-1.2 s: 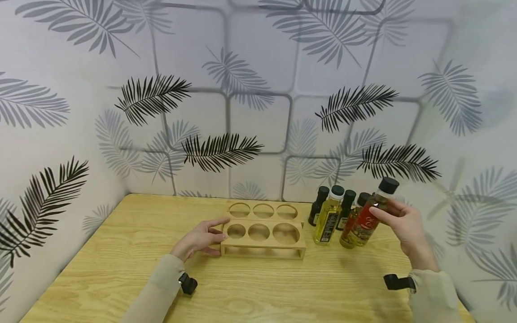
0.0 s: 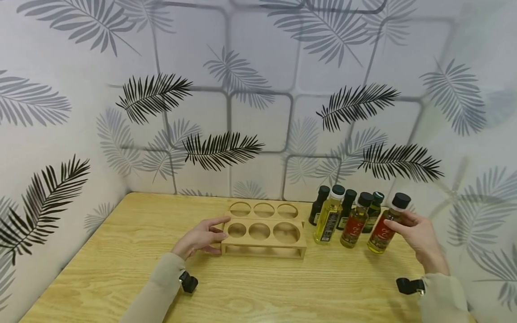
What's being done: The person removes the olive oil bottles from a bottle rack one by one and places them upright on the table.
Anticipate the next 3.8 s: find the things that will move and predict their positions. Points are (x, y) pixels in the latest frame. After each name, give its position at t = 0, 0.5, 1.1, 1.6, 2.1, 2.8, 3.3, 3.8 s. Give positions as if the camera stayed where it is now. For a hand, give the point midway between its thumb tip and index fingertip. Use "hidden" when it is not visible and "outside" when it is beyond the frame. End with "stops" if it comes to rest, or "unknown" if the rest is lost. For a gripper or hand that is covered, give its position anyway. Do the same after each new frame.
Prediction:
right hand: (379, 209) (376, 210) (372, 207) (374, 209) (375, 208) (381, 209) (338, 214) (300, 223)

